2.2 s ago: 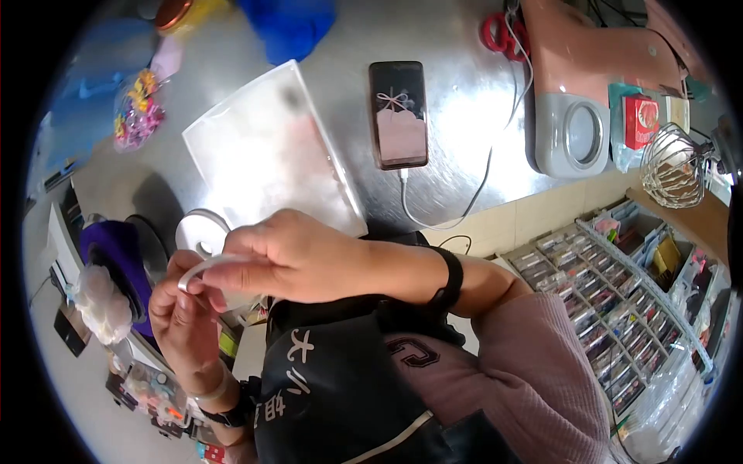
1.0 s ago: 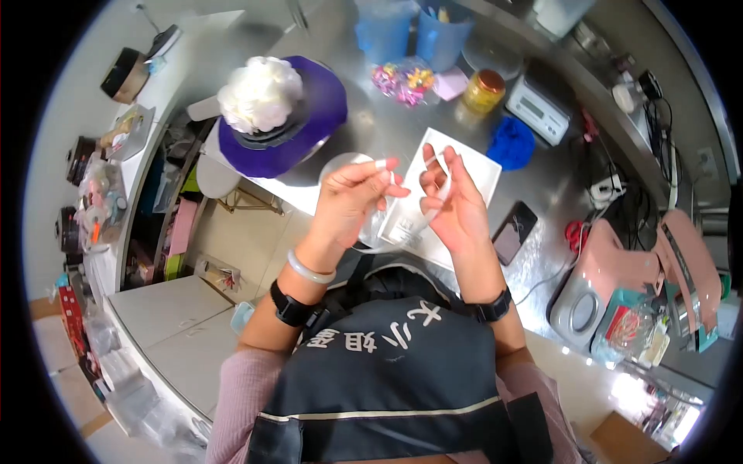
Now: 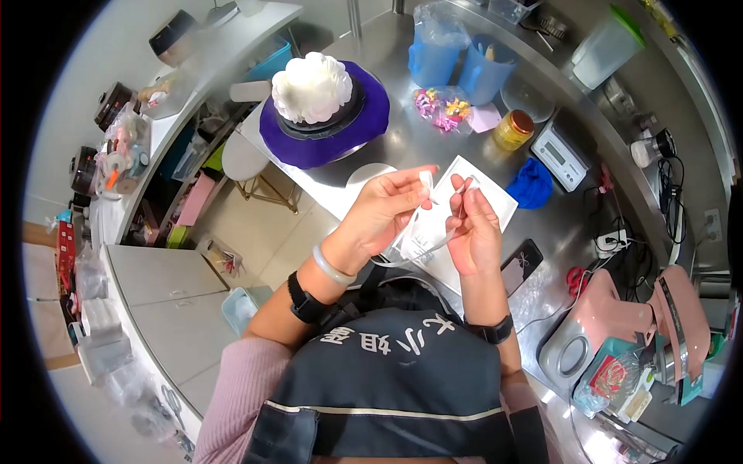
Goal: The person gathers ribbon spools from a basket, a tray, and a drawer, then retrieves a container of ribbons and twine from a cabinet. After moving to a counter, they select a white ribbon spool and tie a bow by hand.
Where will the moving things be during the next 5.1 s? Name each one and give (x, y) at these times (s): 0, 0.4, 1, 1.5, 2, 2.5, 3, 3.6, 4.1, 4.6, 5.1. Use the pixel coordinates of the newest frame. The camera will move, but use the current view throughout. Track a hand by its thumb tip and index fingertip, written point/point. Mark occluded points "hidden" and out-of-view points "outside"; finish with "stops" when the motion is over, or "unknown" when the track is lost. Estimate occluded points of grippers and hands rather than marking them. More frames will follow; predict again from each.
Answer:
white ribbon: (432, 246) (437, 239) (481, 248) (477, 239) (452, 227) (451, 210) (449, 211) (433, 217) (434, 219) (430, 221) (446, 230)
left hand: (422, 183)/(432, 168) (431, 188)/(442, 176) (437, 202)/(463, 211) (462, 244)/(466, 242) (445, 196)/(449, 194) (432, 178)/(435, 170) (441, 191)/(447, 178) (431, 217)/(441, 208) (429, 202)/(434, 202) (420, 207)/(427, 193) (427, 221)/(438, 207)
right hand: (472, 192)/(467, 178) (478, 194)/(473, 179) (519, 209)/(517, 198) (519, 214)/(516, 204) (500, 207)/(495, 202) (503, 199)/(502, 189) (474, 203)/(470, 187) (444, 219)/(444, 205) (451, 217)/(450, 207) (450, 230)/(450, 212) (519, 277)/(529, 266)

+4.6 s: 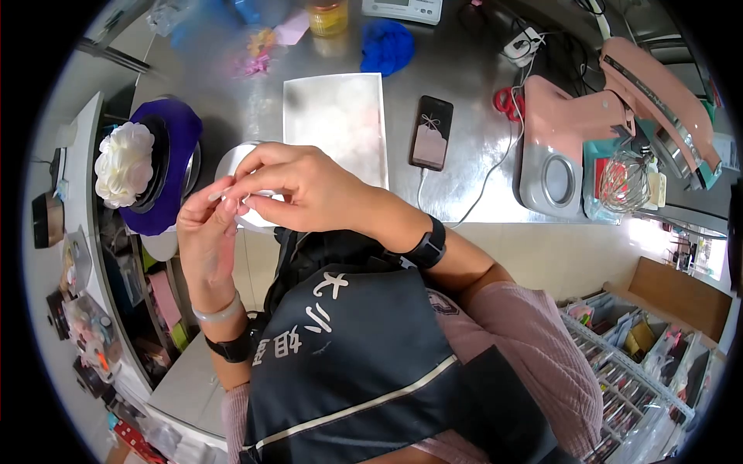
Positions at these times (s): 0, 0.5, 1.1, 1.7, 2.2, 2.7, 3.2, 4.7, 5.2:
white ribbon: (238, 203) (277, 184) (301, 178) (274, 182) (271, 181) (276, 180) (263, 183) (260, 181) (265, 163)
left hand: (225, 197)/(225, 175) (248, 197)/(249, 174) (271, 192)/(270, 170) (253, 189)/(249, 166) (256, 190)/(250, 167) (256, 184)/(251, 168) (259, 185)/(253, 168) (240, 189)/(235, 177) (250, 187)/(242, 159)
right hand: (258, 196)/(237, 184) (437, 141)/(440, 124) (377, 136)/(374, 113) (281, 192)/(286, 181) (283, 189)/(293, 171) (274, 191)/(284, 175) (281, 177)/(275, 180) (274, 165)/(269, 167) (293, 139)/(294, 147)

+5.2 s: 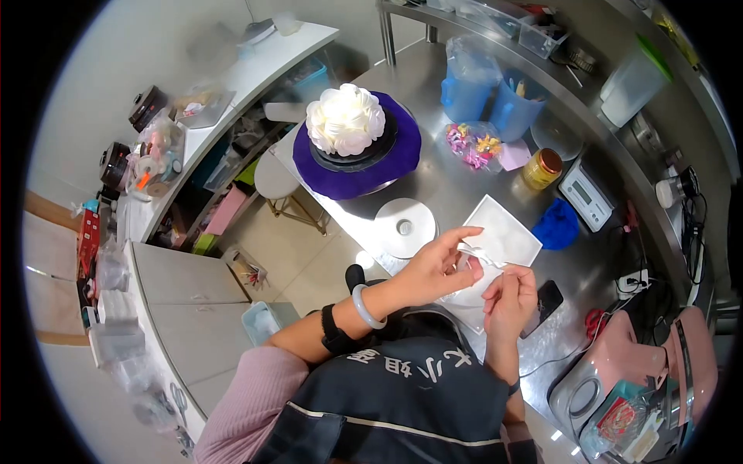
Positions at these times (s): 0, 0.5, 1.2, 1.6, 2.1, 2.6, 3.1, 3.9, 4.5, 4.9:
white ribbon: (488, 261) (468, 269) (468, 256) (455, 250) (423, 243) (400, 171) (407, 187) (391, 185) (395, 198) (399, 239)
left hand: (474, 268)/(479, 246) (469, 265)/(470, 264) (458, 251)/(471, 241) (457, 249)/(457, 263) (413, 253)/(415, 258) (288, 165)/(285, 152) (305, 142)/(297, 117) (315, 140)/(310, 119) (305, 147)/(303, 134) (390, 228)/(408, 211)
right hand: (510, 264)/(504, 267) (483, 271)/(481, 267) (487, 254)/(481, 251) (465, 254)/(461, 244) (434, 243)/(430, 233) (409, 184)/(414, 176) (412, 165)/(428, 159) (390, 169)/(411, 162) (408, 193)/(409, 178) (409, 251)/(407, 231)

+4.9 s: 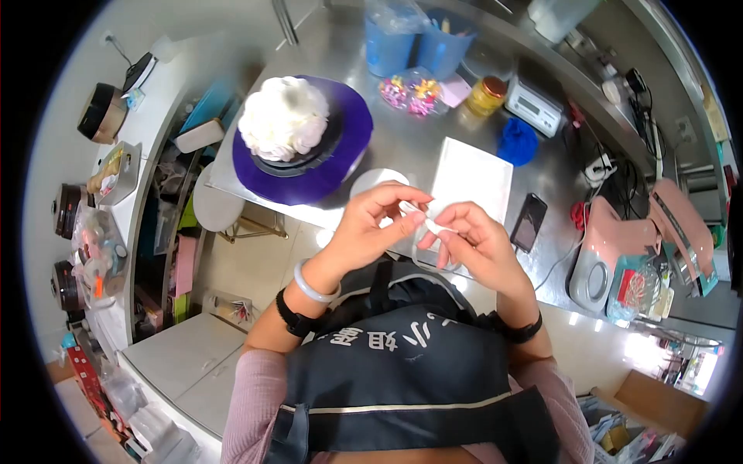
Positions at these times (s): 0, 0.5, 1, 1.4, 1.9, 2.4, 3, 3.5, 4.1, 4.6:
white ribbon: (430, 225) (480, 239) (503, 219) (505, 218) (494, 220) (501, 224) (496, 226) (488, 229) (494, 218) (500, 221)
left hand: (416, 219)/(425, 193) (457, 234)/(487, 217) (481, 230)/(493, 221) (499, 217)/(501, 215) (494, 222)/(493, 215) (497, 225)/(494, 220) (495, 227)/(494, 225) (491, 224)/(492, 222) (486, 213)/(489, 209) (487, 211)/(494, 214)
right hand: (445, 232)/(434, 214) (502, 233)/(492, 215) (516, 218)/(517, 212) (517, 224)/(518, 216) (507, 220)/(505, 212) (512, 217)/(510, 210) (503, 223)/(500, 207) (498, 224)/(491, 218) (504, 215)/(499, 212) (514, 215)/(511, 214)

